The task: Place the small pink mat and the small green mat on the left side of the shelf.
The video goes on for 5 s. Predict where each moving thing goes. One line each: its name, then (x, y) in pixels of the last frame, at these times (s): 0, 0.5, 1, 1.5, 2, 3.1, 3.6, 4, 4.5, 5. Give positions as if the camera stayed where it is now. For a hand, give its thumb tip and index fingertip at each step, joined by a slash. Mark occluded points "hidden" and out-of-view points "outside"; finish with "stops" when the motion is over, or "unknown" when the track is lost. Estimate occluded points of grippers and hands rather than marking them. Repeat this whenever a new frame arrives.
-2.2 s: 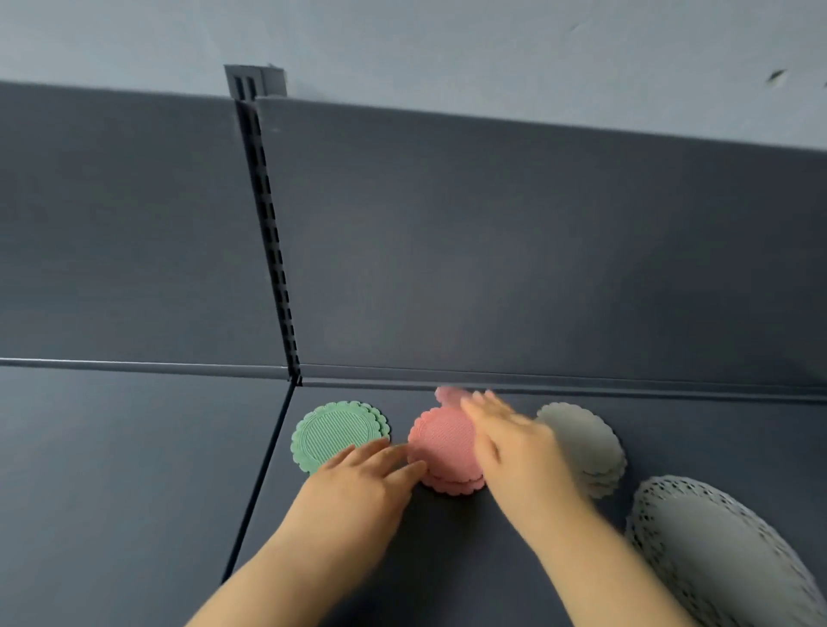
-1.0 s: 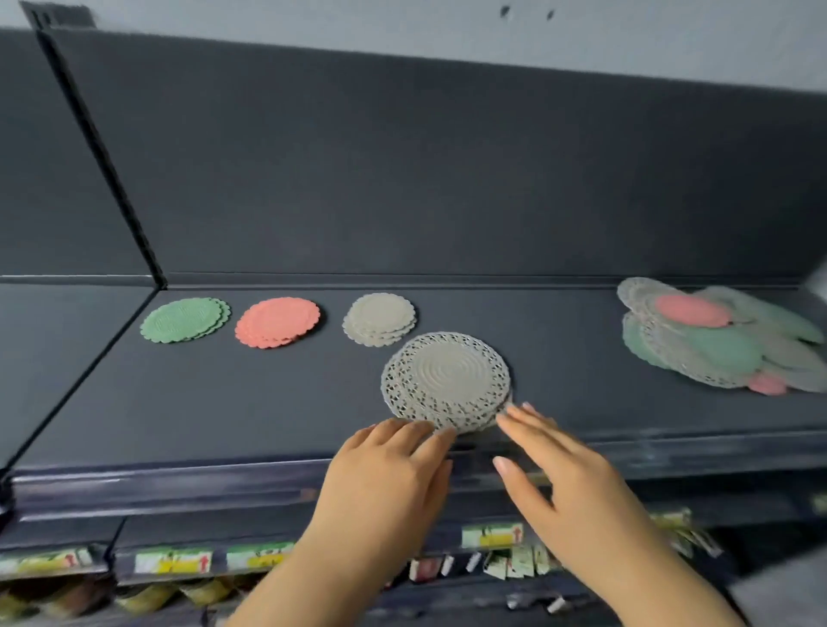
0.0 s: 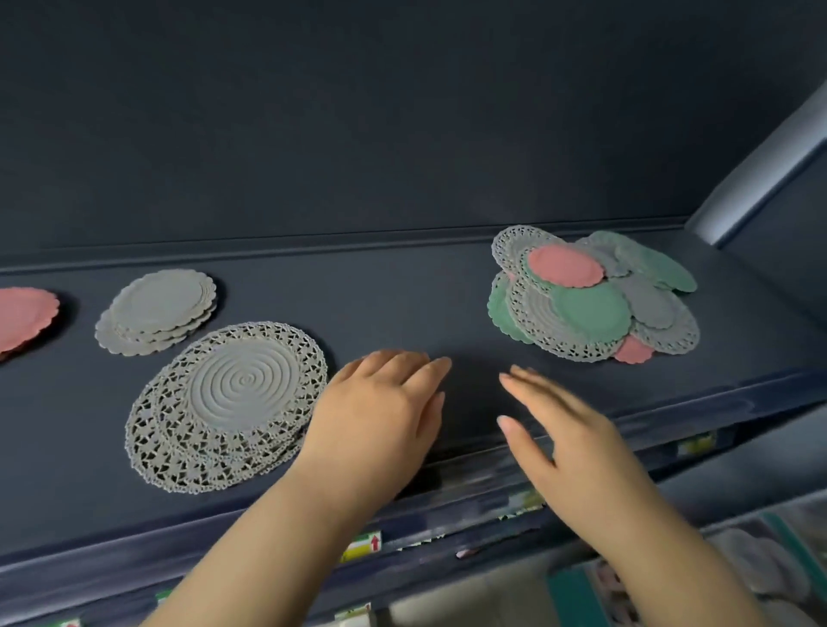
small pink scalloped mat: (565, 265) (565, 265) (565, 265) (560, 257) (579, 267) (142, 400) outside outside stops
small green scalloped mat: (663, 269) (663, 269) (663, 269) (667, 257) (642, 251) (272, 353) (173, 285) (69, 297) outside outside
left hand: (429, 400)/(434, 370) (494, 360)/(501, 329) (605, 273)/(594, 248) (574, 276)/(574, 260) (574, 288)/(600, 258) (151, 432)/(147, 410) outside outside outside outside
right hand: (499, 421)/(494, 370) (575, 345)/(571, 306) (667, 272)/(659, 248) (657, 265)/(648, 258) (674, 247)/(653, 242) (302, 353)/(284, 345) (188, 282)/(157, 277) (41, 301)/(13, 293) outside outside

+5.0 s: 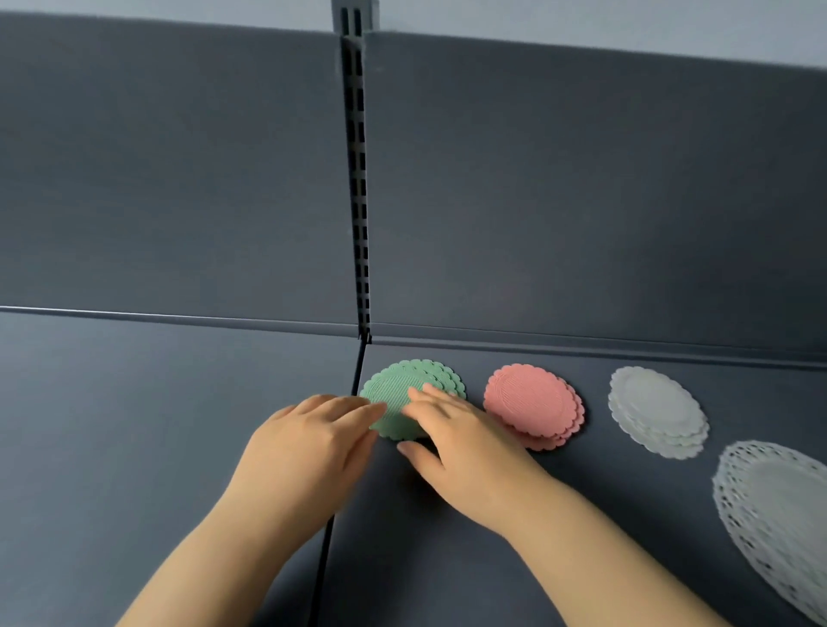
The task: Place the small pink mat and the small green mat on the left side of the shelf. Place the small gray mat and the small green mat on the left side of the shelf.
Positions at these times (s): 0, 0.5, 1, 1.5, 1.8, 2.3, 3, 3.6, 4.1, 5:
left hand: (366, 441)/(376, 420) (532, 519)/(523, 489) outside outside outside outside outside outside outside outside
right hand: (396, 435)/(393, 398) (556, 523)/(538, 442) outside outside outside outside outside outside outside outside

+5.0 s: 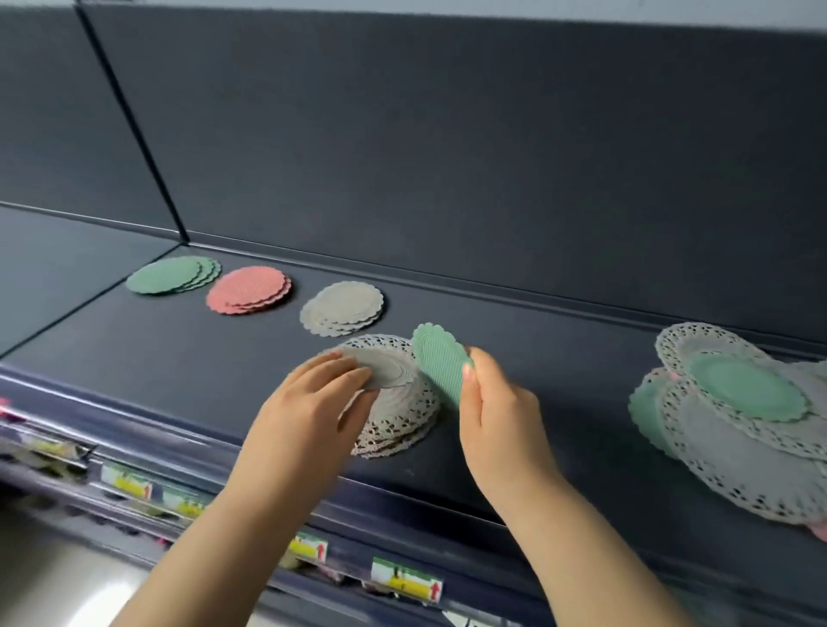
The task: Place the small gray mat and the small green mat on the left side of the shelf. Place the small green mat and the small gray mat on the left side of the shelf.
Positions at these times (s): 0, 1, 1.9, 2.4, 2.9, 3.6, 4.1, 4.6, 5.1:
medium green scalloped mat: (442, 363) (409, 302) (169, 273) stops
small gray scalloped mat: (375, 368) (348, 300) stops
left hand: (369, 395)/(366, 382) (345, 314)/(347, 313) (84, 266)/(106, 262) (81, 273)/(112, 274) (180, 419)/(221, 400) (425, 618)/(451, 556) (494, 490)/(509, 455) (708, 437)/(708, 414) (790, 425)/(742, 375)
right hand: (462, 367)/(456, 343) (425, 285)/(426, 311) (127, 283)/(149, 269) (91, 285)/(128, 252) (186, 452)/(264, 369) outside/(533, 557) (582, 524)/(618, 454) (824, 448)/(822, 398) (817, 400)/(810, 384)

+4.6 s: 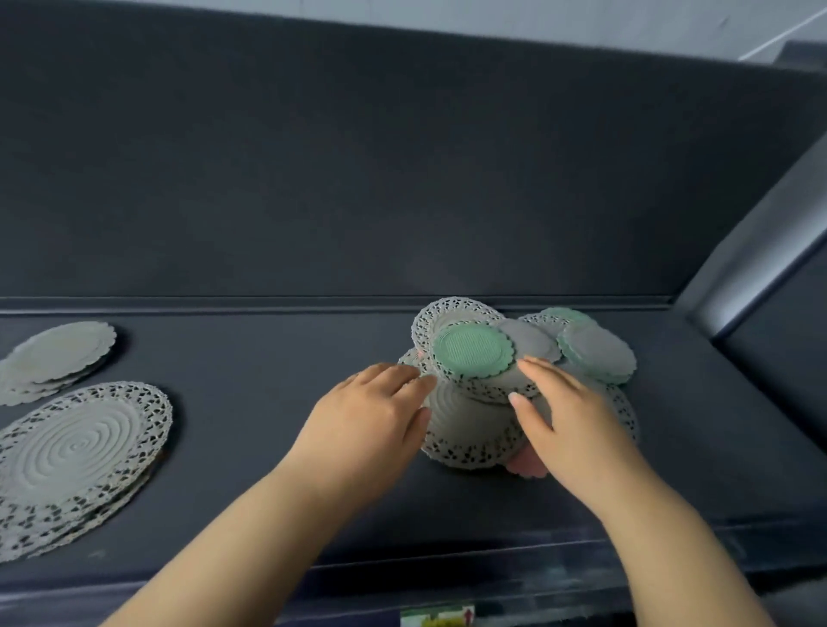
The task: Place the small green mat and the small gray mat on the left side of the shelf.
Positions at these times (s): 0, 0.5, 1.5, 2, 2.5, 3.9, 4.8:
small green scalloped mat: (473, 349) (482, 345) (411, 354) outside outside outside outside
small gray scalloped mat: (529, 341) (537, 333) (501, 334) (114, 421) (79, 423) (42, 347) (40, 352)
left hand: (420, 413)/(427, 389) (509, 375)/(480, 339) (371, 369)/(386, 354) (29, 479)/(9, 465) (22, 507)/(32, 466) outside (11, 601)/(44, 537)
right hand: (510, 393)/(512, 350) (525, 348)/(526, 335) (486, 332)/(498, 337) (101, 430)/(118, 428) (84, 428)/(110, 428) (23, 363)/(36, 346) (4, 561)/(50, 480)

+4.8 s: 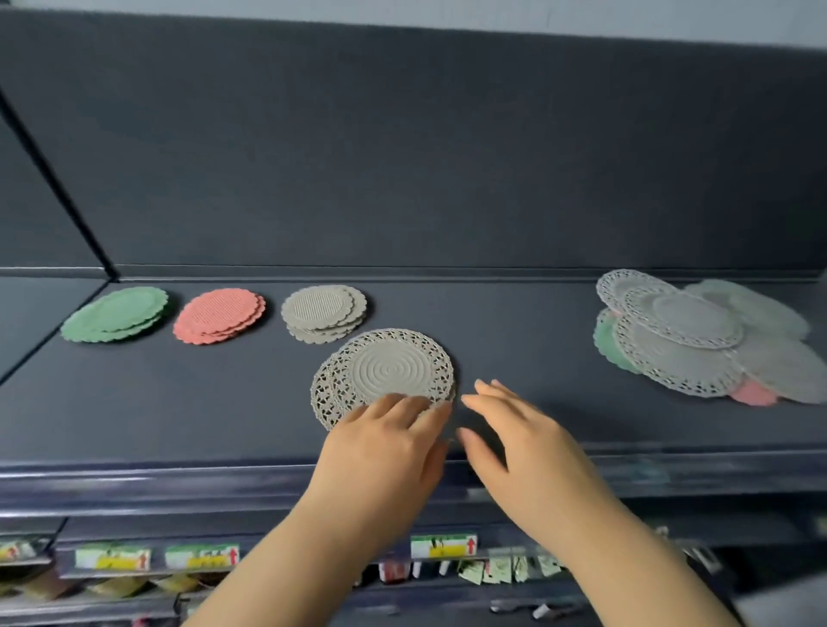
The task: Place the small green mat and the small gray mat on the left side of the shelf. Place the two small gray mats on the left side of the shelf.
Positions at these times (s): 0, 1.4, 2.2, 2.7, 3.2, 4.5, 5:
gray lace-edged mat: (680, 317) (680, 317) (680, 317) (685, 321) (672, 316) (387, 375) (389, 368)
small gray scalloped mat: (691, 314) (691, 314) (691, 314) (691, 314) (685, 323) (426, 340) (360, 305)
left hand: (436, 461)/(442, 421) (643, 338)/(630, 331) (711, 356)/(675, 317) (696, 354)/(695, 350) (663, 351)/(677, 346) (312, 424)/(351, 393) (271, 357)/(286, 358)
right hand: (457, 425)/(454, 378) (676, 337)/(676, 304) (708, 345)/(690, 321) (748, 335)/(724, 330) (720, 339)/(708, 334) (457, 338)/(438, 320) (376, 305)/(359, 281)

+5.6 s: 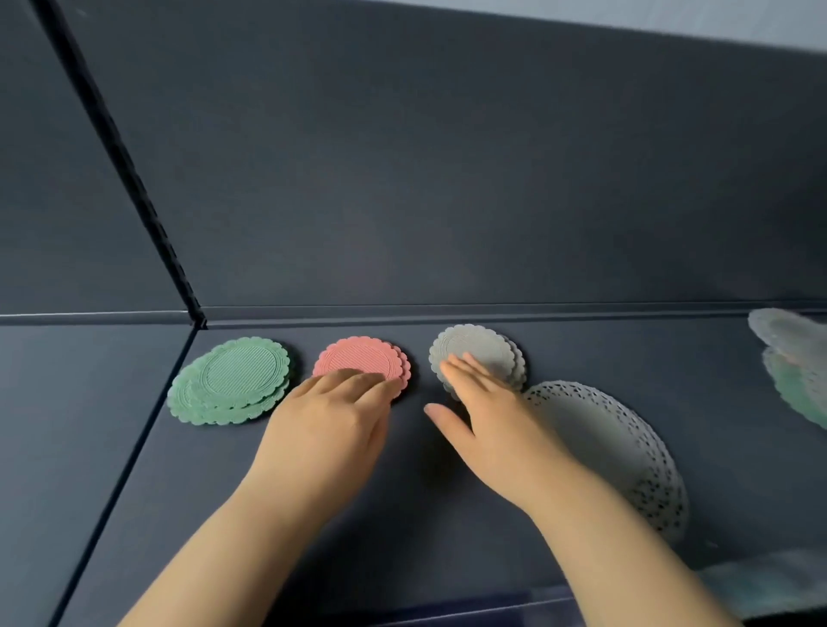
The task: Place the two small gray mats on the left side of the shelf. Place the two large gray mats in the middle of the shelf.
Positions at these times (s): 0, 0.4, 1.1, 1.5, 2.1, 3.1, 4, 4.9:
large gray lace-edged mat: outside outside outside outside outside outside (685, 427) (652, 508)
large gray lace-edged mat: outside outside outside outside outside outside (702, 362) (579, 424)
left hand: (370, 414)/(385, 393) (439, 475)/(439, 451) outside outside/(823, 483) outside outside (680, 444)/(667, 418) (599, 493)/(623, 469)
right hand: (429, 398)/(438, 347) (480, 489)/(477, 403) outside outside outside outside (771, 390)/(746, 347) (668, 441)/(643, 419)

